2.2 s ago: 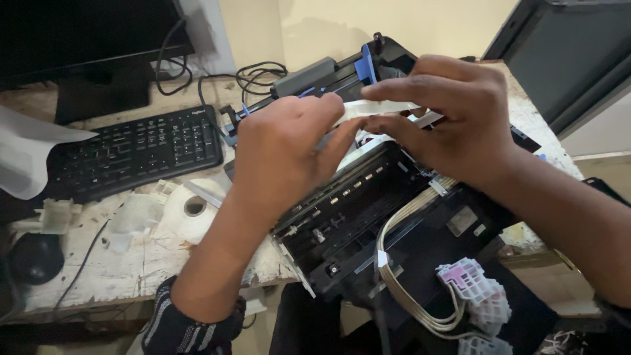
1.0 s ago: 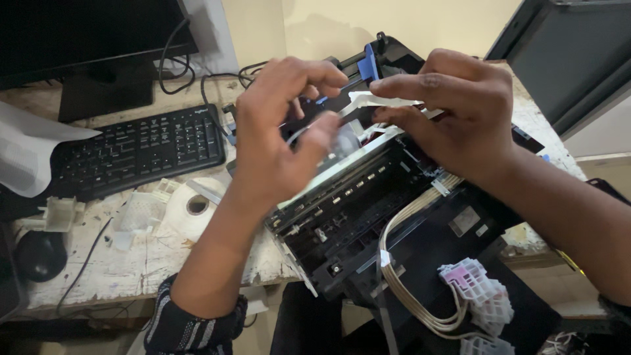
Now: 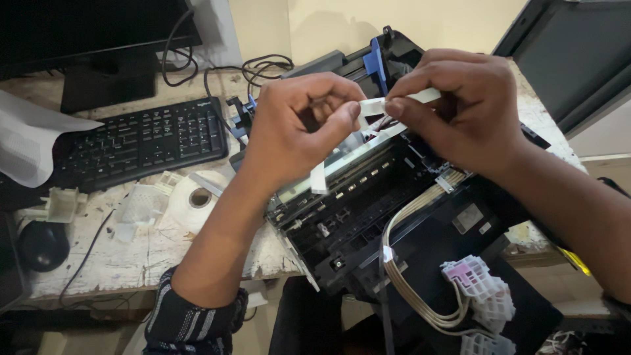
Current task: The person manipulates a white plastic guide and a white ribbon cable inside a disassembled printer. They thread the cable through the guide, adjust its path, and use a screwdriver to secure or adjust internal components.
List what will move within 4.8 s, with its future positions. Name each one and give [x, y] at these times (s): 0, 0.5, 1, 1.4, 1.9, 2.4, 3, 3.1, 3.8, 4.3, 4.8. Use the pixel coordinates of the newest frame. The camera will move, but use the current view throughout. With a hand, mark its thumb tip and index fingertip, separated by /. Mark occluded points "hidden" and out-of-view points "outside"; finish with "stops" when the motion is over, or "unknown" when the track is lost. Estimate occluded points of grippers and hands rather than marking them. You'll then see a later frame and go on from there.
white ribbon cable: [373, 106] [374, 108] [373, 109] [374, 112] [373, 113] [374, 111] [367, 98] [370, 101] [367, 214] [380, 219] [388, 221]
left hand: [353, 108]/[364, 103] [355, 110]/[362, 103] [356, 112]/[362, 101] [355, 116]/[368, 109] [353, 114]/[361, 113] [353, 116]/[366, 114] [340, 91]/[349, 87] [342, 93]/[351, 86] [382, 189]/[377, 175] [348, 179]/[352, 172] [369, 148]/[387, 126]
right hand: [390, 105]/[395, 99] [393, 108]/[398, 107] [392, 103]/[397, 107] [388, 104]/[398, 102] [393, 103]/[400, 104] [388, 103]/[393, 99] [395, 106]/[401, 93] [400, 118]/[401, 103] [398, 211]/[400, 182] [413, 199]/[417, 190] [420, 210]/[423, 200]

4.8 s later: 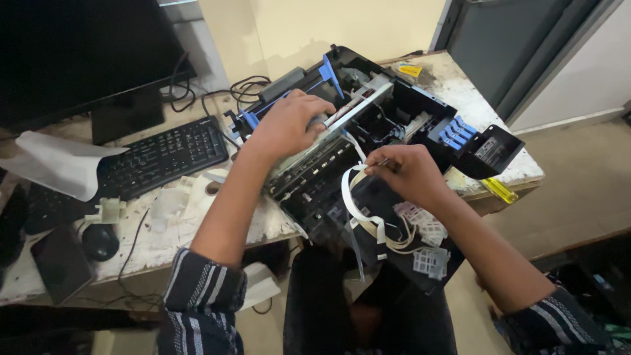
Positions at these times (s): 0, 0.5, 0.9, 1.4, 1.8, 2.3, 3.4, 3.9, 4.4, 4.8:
white ribbon cable: [346, 183] [334, 186] [336, 186] [348, 173] [342, 174] [333, 179] [334, 179] [336, 175] [345, 186] [335, 182]
left hand: [323, 130]/[332, 111] [324, 129]/[333, 124] [326, 129]/[332, 126] [326, 128]/[333, 124] [326, 127]/[331, 124] [324, 126]/[331, 126] [322, 123]/[329, 123] [315, 104]/[324, 101] [335, 195]/[342, 186] [318, 179]/[324, 179]
right hand: [369, 171]/[369, 163] [351, 175]/[354, 167] [351, 174]/[354, 166] [360, 157]/[364, 154] [357, 160]/[361, 157] [352, 170]/[355, 161] [355, 163]/[359, 158] [357, 152]/[357, 148] [330, 128]/[321, 117] [375, 200]/[379, 176]

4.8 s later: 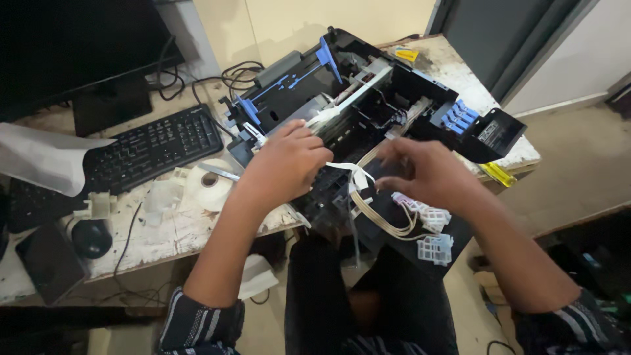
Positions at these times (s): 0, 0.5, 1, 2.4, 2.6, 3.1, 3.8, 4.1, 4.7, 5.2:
white ribbon cable: [337, 166] [337, 163] [328, 155] [306, 179] [307, 179] [307, 178] [303, 187] [307, 181] [303, 168] [307, 151]
left hand: [319, 164]/[326, 164] [328, 173]/[332, 151] [318, 161]/[318, 154] [311, 159]/[328, 164] [315, 160]/[327, 163] [308, 159]/[318, 157] [305, 156]/[312, 152] [304, 151]/[307, 146] [299, 134]/[304, 133] [302, 140]/[313, 123]
right hand: [378, 184]/[382, 160] [355, 170]/[356, 160] [342, 158]/[342, 142] [335, 154]/[336, 149] [333, 153]/[334, 148] [387, 118]/[392, 105] [327, 179]/[333, 167] [316, 190]/[312, 183] [326, 157]/[307, 162] [317, 147]/[317, 143]

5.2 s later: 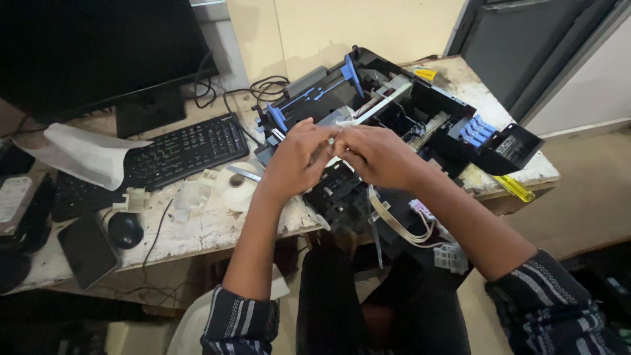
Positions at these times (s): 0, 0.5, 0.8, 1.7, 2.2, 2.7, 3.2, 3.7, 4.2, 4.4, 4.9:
white ribbon cable: [333, 158] [341, 159] [342, 158] [336, 154] [332, 158] [328, 168] [328, 174] [325, 172] [320, 173] [322, 176] [337, 185]
left hand: [329, 148]/[340, 132] [328, 155]/[344, 128] [327, 156]/[344, 133] [344, 162]/[338, 143] [335, 155]/[335, 149] [335, 145]/[328, 138] [330, 144]/[327, 141] [328, 139]/[325, 139] [321, 138]/[320, 140] [324, 141]/[324, 143] [336, 151]/[334, 152]
right hand: [343, 155]/[343, 151] [358, 161]/[352, 147] [367, 155]/[362, 147] [343, 153]/[349, 142] [359, 141]/[362, 132] [407, 123]/[413, 109] [375, 153]/[378, 137] [441, 259]/[456, 244] [352, 243]/[366, 221] [351, 239]/[368, 220] [371, 228]/[392, 213]

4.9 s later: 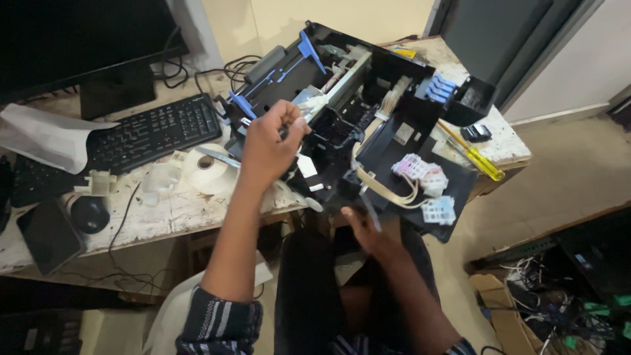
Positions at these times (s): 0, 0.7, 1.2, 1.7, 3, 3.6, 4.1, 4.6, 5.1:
white ribbon cable: [303, 155] [334, 165] [334, 168] [332, 163] [310, 106] [312, 104] [317, 106] [323, 96] [328, 95]
metal tweezers: [218, 157] [218, 157] [218, 157] [218, 157] hidden [231, 132] [229, 138] [296, 141] [461, 164]
left hand: [301, 119]/[299, 121] [336, 130]/[332, 130] [334, 128]/[330, 129] [330, 120]/[326, 121] [330, 126]/[327, 131] [333, 125]/[330, 128] [334, 126]/[331, 129] [343, 124]/[338, 123] [339, 123]/[335, 122]
right hand: [344, 206]/[366, 191] [371, 199]/[385, 197] [359, 210]/[383, 181] [361, 193]/[377, 172] [216, 179]/[210, 152] [224, 159]/[224, 141] [223, 163]/[227, 148] [330, 138]/[316, 119] [437, 179]/[419, 178]

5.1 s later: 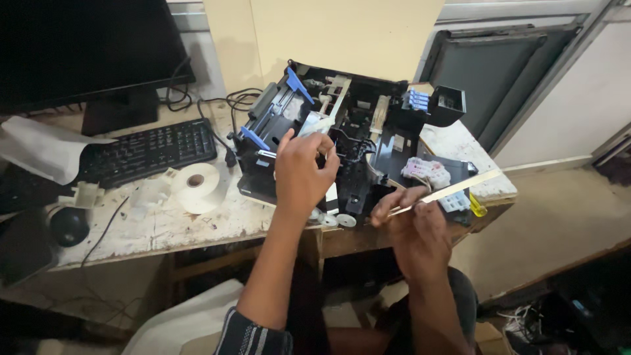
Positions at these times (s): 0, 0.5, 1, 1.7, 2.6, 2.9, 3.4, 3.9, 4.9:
white ribbon cable: [323, 125] [318, 126] [291, 134] [285, 142] [281, 138] [280, 136] [276, 138] [284, 144] [280, 143]
metal tweezers: [444, 192] [365, 120] [342, 131] [338, 145] [342, 149] [402, 190] [354, 216] [339, 219] [332, 226]
left hand: [333, 151]/[329, 150] [334, 149]/[330, 149] [319, 175]/[317, 172] [319, 181]/[316, 177] [314, 182]/[312, 176] [310, 184]/[309, 176] [307, 184]/[301, 173] [313, 189]/[307, 182] [311, 190]/[307, 171]
right hand: [421, 205]/[405, 204] [355, 151]/[371, 145] [351, 156]/[357, 152] [352, 158]/[356, 155] [343, 160]/[343, 162] [374, 173]/[369, 161] [344, 212]/[358, 210] [327, 206]/[345, 211] [321, 215]/[331, 226]

